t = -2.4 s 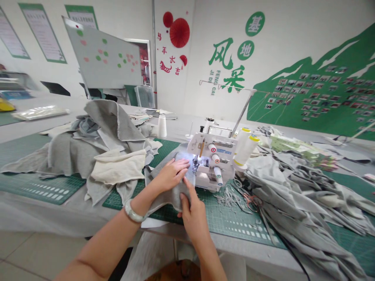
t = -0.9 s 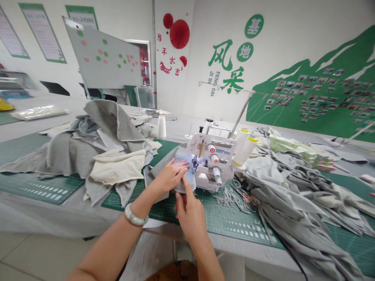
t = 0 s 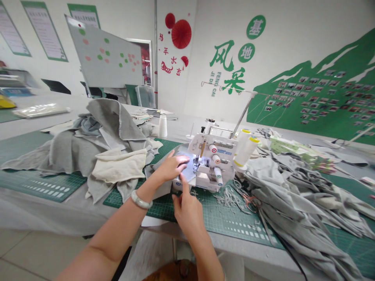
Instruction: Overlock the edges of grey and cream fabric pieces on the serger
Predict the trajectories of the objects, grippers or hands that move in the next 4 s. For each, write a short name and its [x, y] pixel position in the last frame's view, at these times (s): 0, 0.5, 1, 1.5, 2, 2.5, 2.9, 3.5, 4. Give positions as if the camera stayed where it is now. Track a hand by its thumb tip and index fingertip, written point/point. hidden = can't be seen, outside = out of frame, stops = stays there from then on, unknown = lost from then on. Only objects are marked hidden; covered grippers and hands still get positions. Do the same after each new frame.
large grey fabric piece: [172, 176] [172, 176] [169, 174] [169, 174] [170, 167] [169, 174] [165, 195] [163, 201] [165, 208]
left hand: [186, 166]/[192, 162] [189, 171]/[191, 169] [188, 169]/[189, 164] [187, 165]/[187, 162] [182, 172]/[182, 166] [159, 199]/[164, 194] [164, 230]/[172, 210] [146, 242]/[147, 250] [173, 229]/[180, 229]
right hand: [178, 197]/[182, 177] [180, 197]/[182, 177] [180, 194]/[183, 174] [178, 189]/[183, 170] [184, 193]/[184, 175] [188, 192]/[188, 175] [189, 191]/[190, 176] stops

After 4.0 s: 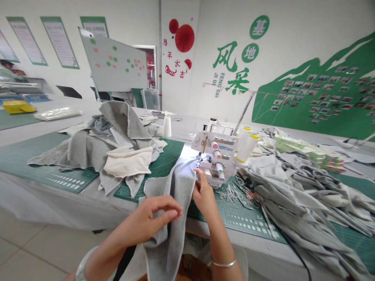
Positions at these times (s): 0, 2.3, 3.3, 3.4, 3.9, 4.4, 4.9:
large grey fabric piece: [170, 199] [171, 202] [170, 208] stops
right hand: [194, 183]/[193, 171] [196, 175]/[194, 175] [192, 179]/[189, 176] [192, 181]/[190, 177] [190, 185]/[188, 181] [188, 188]/[186, 186] [192, 181]/[193, 175]

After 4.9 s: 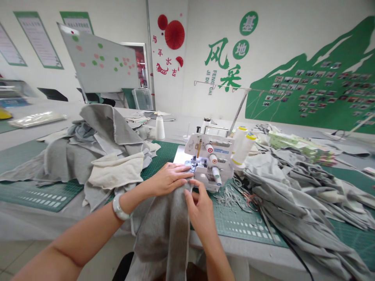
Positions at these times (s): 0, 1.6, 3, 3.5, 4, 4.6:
large grey fabric piece: [164, 226] [165, 217] [166, 226] [165, 227] [166, 226] [161, 210]
left hand: [187, 182]/[194, 176] [200, 136]/[197, 140] [184, 180]/[191, 173] [184, 180]/[191, 173] [184, 180]/[190, 174] [160, 166]/[159, 169]

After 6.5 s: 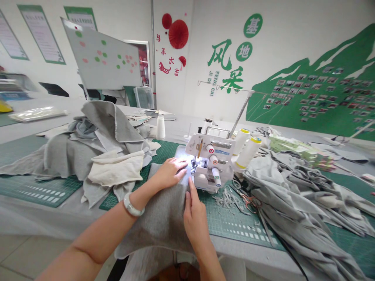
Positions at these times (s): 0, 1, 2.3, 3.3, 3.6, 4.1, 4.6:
large grey fabric piece: [161, 211] [159, 215] [160, 204] [159, 198] [158, 198] stops
left hand: [186, 171]/[189, 165] [187, 172]/[192, 170] [182, 167]/[188, 164] [185, 166]/[190, 166] [183, 171]/[190, 167] [185, 171]/[190, 173] [181, 168]/[188, 167]
right hand: [189, 194]/[189, 180] [185, 195]/[185, 178] [185, 193]/[184, 181] [178, 193]/[180, 181] [177, 194]/[179, 181] stops

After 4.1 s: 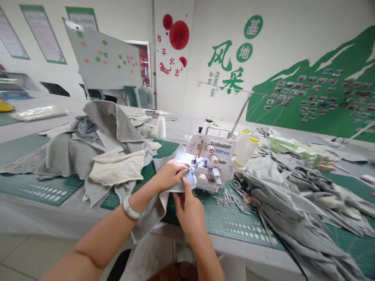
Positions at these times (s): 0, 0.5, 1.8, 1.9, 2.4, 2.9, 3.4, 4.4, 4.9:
large grey fabric piece: [158, 199] [156, 197] [156, 199] [156, 201] [160, 203] [161, 207] [167, 200] [165, 207] [160, 208]
copper-handled scissors: [248, 199] [248, 199] [248, 199] [248, 199] [248, 199] [248, 199] [248, 199] [248, 201] [232, 208]
left hand: [186, 171]/[191, 173] [182, 167]/[189, 167] [180, 173]/[185, 171] [181, 175]/[185, 173] [186, 178]/[190, 171] [182, 175]/[186, 174] [182, 164]/[183, 166] [179, 169]/[180, 170] [170, 173]/[172, 177]
right hand: [178, 194]/[180, 179] [179, 196]/[181, 179] [182, 194]/[183, 176] [183, 194]/[183, 177] [189, 190]/[186, 179] [183, 191]/[184, 186] [203, 202]/[202, 195] [254, 205]/[254, 208] [229, 219]/[233, 225]

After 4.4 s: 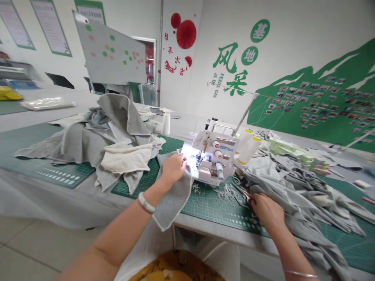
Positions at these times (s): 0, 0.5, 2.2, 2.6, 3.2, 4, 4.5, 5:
large grey fabric piece: [174, 192] [171, 191] [123, 117] [118, 131] stops
copper-handled scissors: [247, 195] [233, 197] [251, 197] [243, 199] [239, 195] stops
small grey fabric piece: hidden hidden hidden hidden hidden hidden [303, 167] [287, 173]
left hand: [185, 161]/[186, 163] [178, 164]/[180, 167] [109, 89]/[98, 83] [149, 152]/[143, 136] [162, 190]/[165, 179] stops
right hand: [253, 199]/[252, 202] [231, 206]/[233, 213] [247, 206]/[250, 207] [246, 207]/[246, 202] [280, 180]/[284, 178] unknown

